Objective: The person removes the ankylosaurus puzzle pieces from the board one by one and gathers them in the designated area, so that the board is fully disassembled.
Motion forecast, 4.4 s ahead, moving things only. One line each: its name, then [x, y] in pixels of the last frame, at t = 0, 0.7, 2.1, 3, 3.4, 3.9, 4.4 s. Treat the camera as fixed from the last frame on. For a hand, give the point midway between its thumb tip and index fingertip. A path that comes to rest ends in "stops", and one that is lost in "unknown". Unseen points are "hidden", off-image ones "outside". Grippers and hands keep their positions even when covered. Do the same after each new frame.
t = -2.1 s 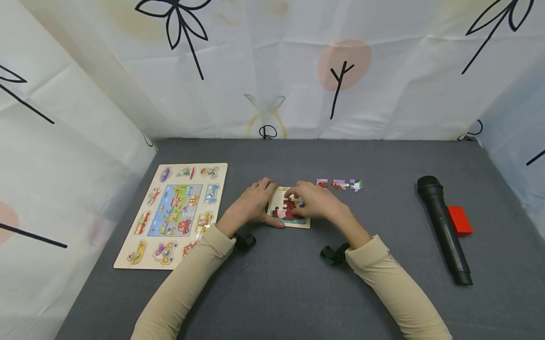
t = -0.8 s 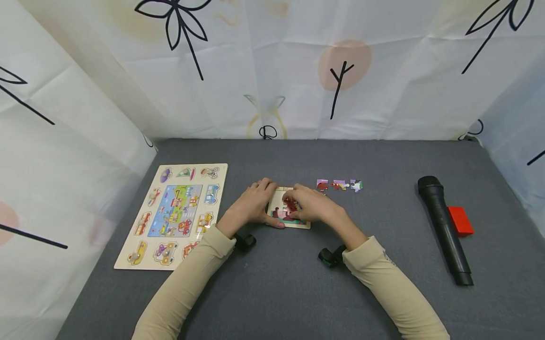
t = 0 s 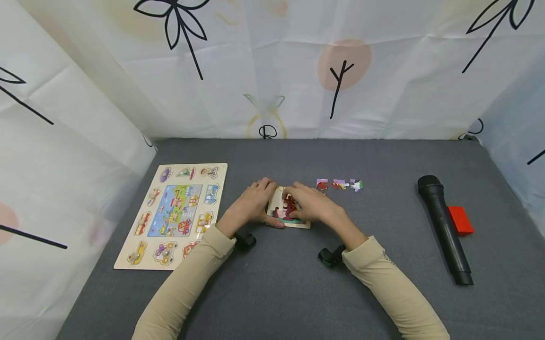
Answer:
dark red dinosaur body puzzle piece: [289, 201] [288, 201] [321, 197] [340, 198] [340, 198] [339, 198] hidden
right hand: [285, 210] [284, 208] [316, 200] [336, 201] [337, 200] [338, 198] [326, 196]

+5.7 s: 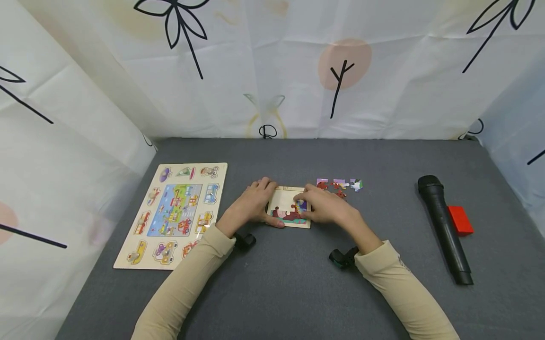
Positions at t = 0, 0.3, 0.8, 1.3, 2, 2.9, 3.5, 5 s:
blue and purple puzzle piece: [301, 205] [301, 205] [302, 204] [301, 205] [300, 203] [331, 200] [358, 198] [359, 199]
right hand: [296, 211] [296, 210] [296, 211] [296, 211] [296, 209] [326, 205] [353, 202] [354, 201]

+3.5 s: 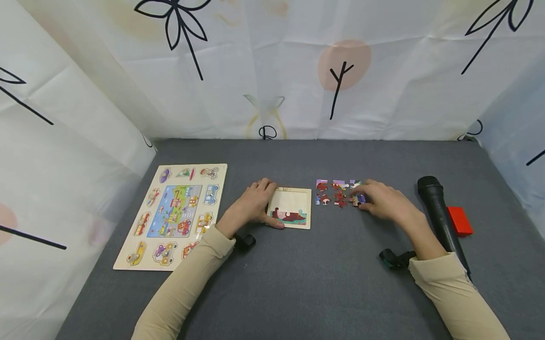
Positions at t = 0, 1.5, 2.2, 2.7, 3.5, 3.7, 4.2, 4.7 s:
right hand: [353, 203] [354, 202] [346, 200] [325, 199] [279, 209] [273, 213] [273, 215] [273, 221]

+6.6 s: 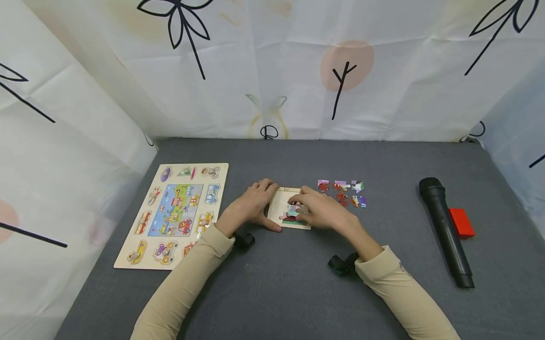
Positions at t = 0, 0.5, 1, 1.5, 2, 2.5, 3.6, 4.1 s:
teal corner puzzle piece with dinosaur chin: [293, 211] [316, 211] [323, 215] stops
right hand: [291, 213] [314, 216] [321, 219] [321, 218] [313, 217] [293, 220] [287, 224] [286, 223]

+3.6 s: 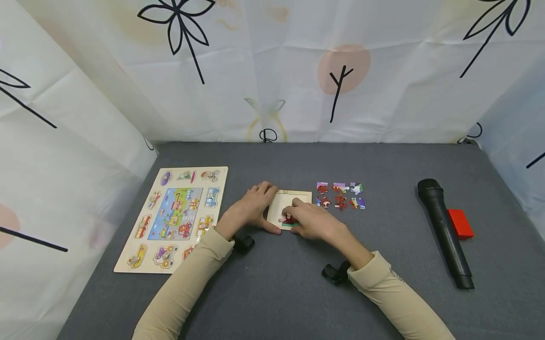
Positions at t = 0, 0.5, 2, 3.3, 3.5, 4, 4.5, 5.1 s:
red and teal edge puzzle piece: [289, 220] [289, 219] [307, 211] [341, 217] [341, 217] [340, 217] hidden hidden
right hand: [286, 226] [286, 225] [306, 217] [339, 220] [338, 221] [336, 218] [320, 216] [298, 225]

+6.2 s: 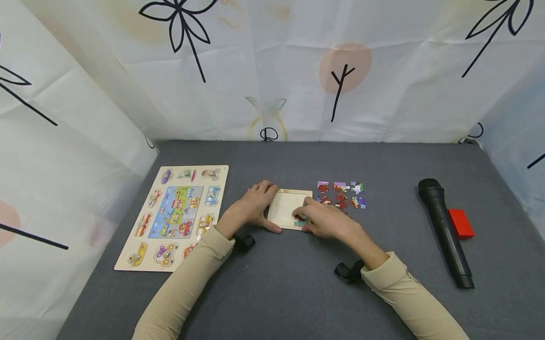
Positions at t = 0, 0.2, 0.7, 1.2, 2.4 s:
teal corner puzzle piece with red patch: [301, 220] [301, 220] [302, 219] [313, 218] [364, 215]
right hand: [298, 228] [298, 228] [300, 223] [311, 222] [360, 218]

